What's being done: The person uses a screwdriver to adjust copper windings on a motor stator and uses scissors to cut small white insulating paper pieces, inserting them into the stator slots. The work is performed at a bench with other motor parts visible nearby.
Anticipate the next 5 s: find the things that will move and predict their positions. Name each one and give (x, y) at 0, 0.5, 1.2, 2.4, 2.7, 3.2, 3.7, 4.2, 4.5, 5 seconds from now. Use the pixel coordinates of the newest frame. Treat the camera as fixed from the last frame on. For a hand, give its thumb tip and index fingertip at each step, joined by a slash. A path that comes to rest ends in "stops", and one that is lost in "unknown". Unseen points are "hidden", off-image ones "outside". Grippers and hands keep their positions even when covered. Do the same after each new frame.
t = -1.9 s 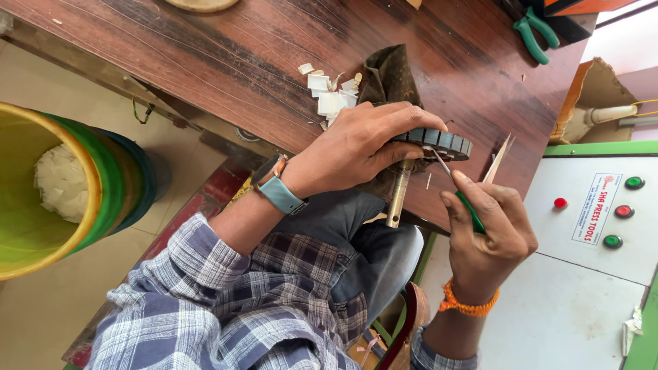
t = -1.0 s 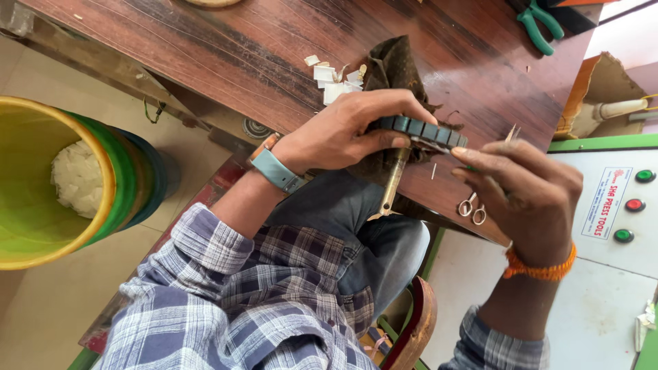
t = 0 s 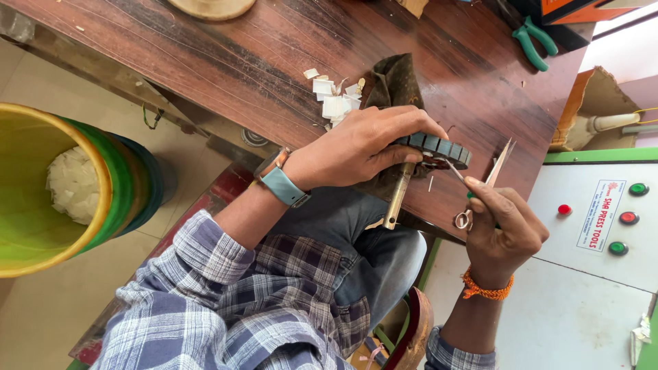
motor stator with shaft: (432, 151) (431, 150) (431, 149) (431, 147) (431, 143) (432, 141) (431, 141) (436, 136) (424, 160) (449, 139)
green-handled screwdriver: (469, 189) (460, 183) (458, 183) (458, 177) (462, 178) (463, 177) (470, 179) (519, 212) (560, 218) (590, 292)
left hand: (422, 160)/(443, 135) (424, 161)/(445, 132) (421, 159)/(442, 132) (422, 158)/(443, 132) (424, 156)/(444, 126) (424, 154)/(444, 127) (423, 154)/(444, 126) (423, 146)/(445, 117) (409, 168)/(450, 123) (442, 148)/(485, 107)
right hand: (471, 189)/(477, 177) (465, 178)/(463, 172) (464, 178)/(461, 170) (460, 174)/(461, 166) (467, 174)/(467, 164) (470, 173)/(470, 164) (468, 178)/(468, 161) (537, 200)/(529, 195) (550, 233)/(590, 212) (594, 308)/(579, 283)

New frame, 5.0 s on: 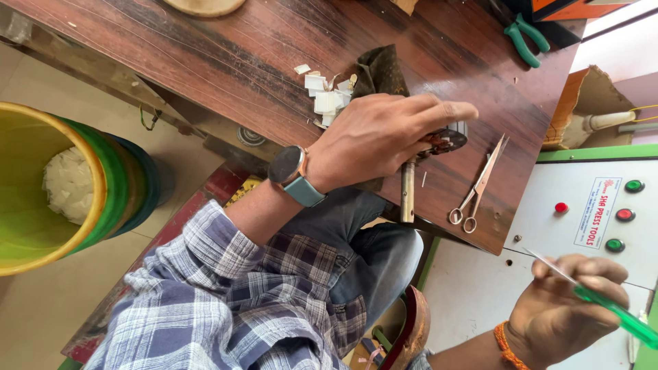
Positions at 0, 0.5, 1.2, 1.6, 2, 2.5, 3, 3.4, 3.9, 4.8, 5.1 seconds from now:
motor stator with shaft: (440, 139) (427, 164) (433, 162) (434, 163) (440, 134) (439, 137) (433, 137) (429, 141) (438, 145) (445, 124) (443, 138)
green-handled screwdriver: (594, 297) (533, 222) (514, 220) (499, 186) (471, 201) (538, 151) (546, 172) (527, 165) (523, 163) (479, 46) (479, 46)
left hand: (435, 148)/(474, 106) (417, 181)/(454, 129) (421, 176)/(443, 148) (421, 173)/(449, 148) (433, 143)/(447, 106) (431, 147)/(452, 113) (424, 150)/(443, 114) (420, 158)/(440, 119) (438, 157)/(453, 128) (434, 128)/(464, 108) (433, 140)/(464, 125)
right hand: (598, 314)/(583, 288) (498, 200)/(631, 207) (494, 209)/(615, 246) (483, 181)/(535, 192) (443, 175)/(492, 166) (513, 148)/(565, 114) (543, 163)/(657, 177) (516, 160)/(579, 148) (502, 148)/(557, 160) (481, 138)/(495, 122) (467, 155)/(493, 126)

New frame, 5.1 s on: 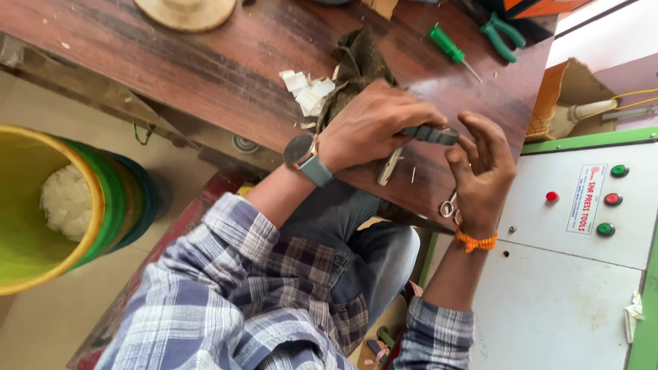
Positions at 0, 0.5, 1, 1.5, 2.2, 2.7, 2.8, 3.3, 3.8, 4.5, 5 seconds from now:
motor stator with shaft: (426, 134) (417, 131) (408, 129) (402, 122) stops
small white insulating paper piece: hidden hidden hidden hidden (294, 54) (284, 40) (272, 44) (259, 77) (244, 108) (339, 226) (370, 247)
left hand: (416, 137)/(444, 121) (408, 142)/(414, 114) (400, 147)/(406, 111) (303, 107)/(302, 77) (308, 64)/(279, 63) (293, 53)/(269, 67) (286, 50)/(265, 64) (241, 45)/(263, 43) (248, 142)/(230, 106) (333, 230)/(329, 222) (357, 247)/(358, 241)
right hand: (449, 149)/(471, 120) (417, 145)/(429, 109) (400, 132)/(419, 111) (466, 193)/(464, 185) (499, 215)/(476, 212) (516, 231)/(486, 220) (520, 229)/(487, 222) (503, 219)/(480, 222) (494, 218)/(476, 219) (343, 229)/(343, 218) (355, 247)/(363, 245)

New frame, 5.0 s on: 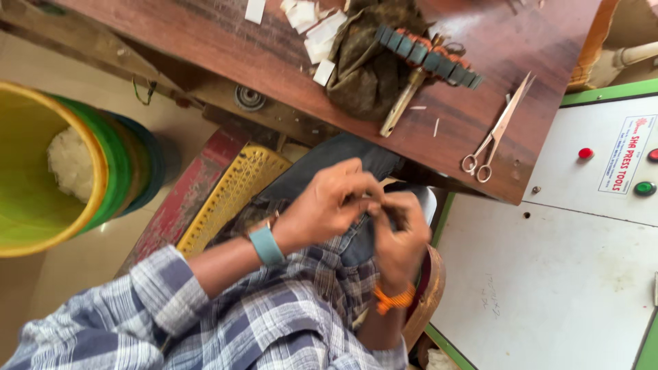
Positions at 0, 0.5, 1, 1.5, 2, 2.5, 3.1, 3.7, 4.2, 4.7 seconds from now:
steel scissors: (497, 131) (496, 133) (510, 203) (449, 210) (446, 209) (553, 224) (558, 209) (442, 208) (468, 197) (479, 200)
small white insulating paper piece: (387, 205) (424, 229) (485, 166) (472, 170) (466, 169) (485, 174) (478, 188) (464, 165) (480, 161) (490, 144)
left hand: (373, 205)/(375, 198) (416, 230)/(434, 211) (485, 161)/(485, 154) (482, 158)/(472, 159) (475, 155)/(465, 154) (480, 170)/(475, 168) (472, 190)/(479, 180) (465, 153)/(461, 151) (482, 148)/(479, 148) (476, 137)/(475, 131)
right hand: (371, 205)/(379, 203) (469, 161)/(492, 160) (459, 219)/(476, 197) (418, 262)/(404, 216) (417, 262)/(404, 226) (490, 233)/(495, 195) (477, 193)/(498, 181) (418, 269)/(400, 242) (452, 265)/(426, 210) (446, 256)/(428, 224)

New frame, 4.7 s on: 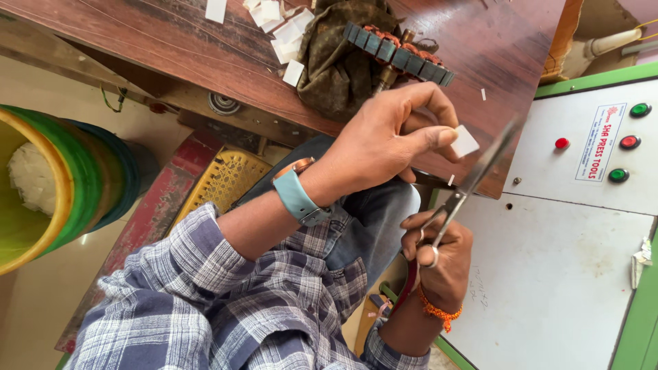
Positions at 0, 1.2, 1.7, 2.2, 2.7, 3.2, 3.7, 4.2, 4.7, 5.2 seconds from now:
steel scissors: (459, 197) (416, 214) (419, 197) (406, 197) (487, 183) (474, 130) (480, 135) (477, 164) (449, 200) (427, 204)
small white insulating paper piece: (464, 141) (435, 147) (436, 138) (425, 158) (414, 158) (399, 179) (422, 165) (427, 141) (442, 170) (440, 179)
left hand: (448, 135)/(447, 128) (435, 137)/(431, 139) (428, 139)/(433, 125) (426, 150)/(422, 146) (404, 154)/(415, 147) (400, 175)/(400, 166) (409, 165)/(410, 167) (423, 139)/(427, 136) (439, 164)/(442, 164) (439, 173)/(435, 170)
right hand: (426, 257)/(408, 224) (367, 256)/(368, 235) (372, 257)/(369, 215) (365, 258)/(362, 224) (443, 219)/(466, 190) (481, 159)/(484, 133) (480, 163)/(495, 144) (472, 205)/(500, 179) (403, 246)/(412, 219) (392, 263)/(399, 248)

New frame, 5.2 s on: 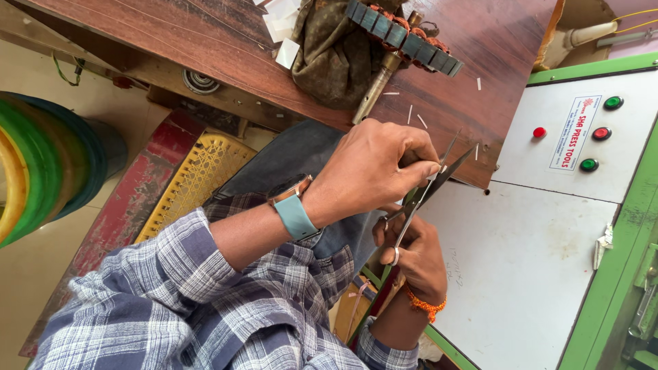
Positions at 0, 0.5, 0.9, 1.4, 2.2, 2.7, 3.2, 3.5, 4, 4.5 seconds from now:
steel scissors: (419, 197) (477, 148) (457, 129) (456, 104) stops
small white insulating paper piece: (436, 173) (425, 129) (427, 160) (431, 161) (477, 178) (468, 171) (470, 170) (469, 178) hidden hidden
left hand: (435, 167)/(430, 163) (418, 128)/(419, 132) (425, 158)/(420, 155) (419, 160)/(420, 149) (478, 182)/(471, 168) (460, 175)/(458, 163) (468, 176)/(482, 152) (466, 183)/(475, 169) (463, 169)/(464, 160) (450, 175)/(440, 164)
right hand: (382, 255)/(387, 238) (450, 181)/(468, 165) (460, 172)/(464, 150) (422, 164)/(438, 149) (476, 168)/(495, 172) (472, 168)/(476, 166) (465, 175)/(468, 155) (476, 170)/(492, 165) (456, 163)/(467, 172) (449, 176)/(458, 168)

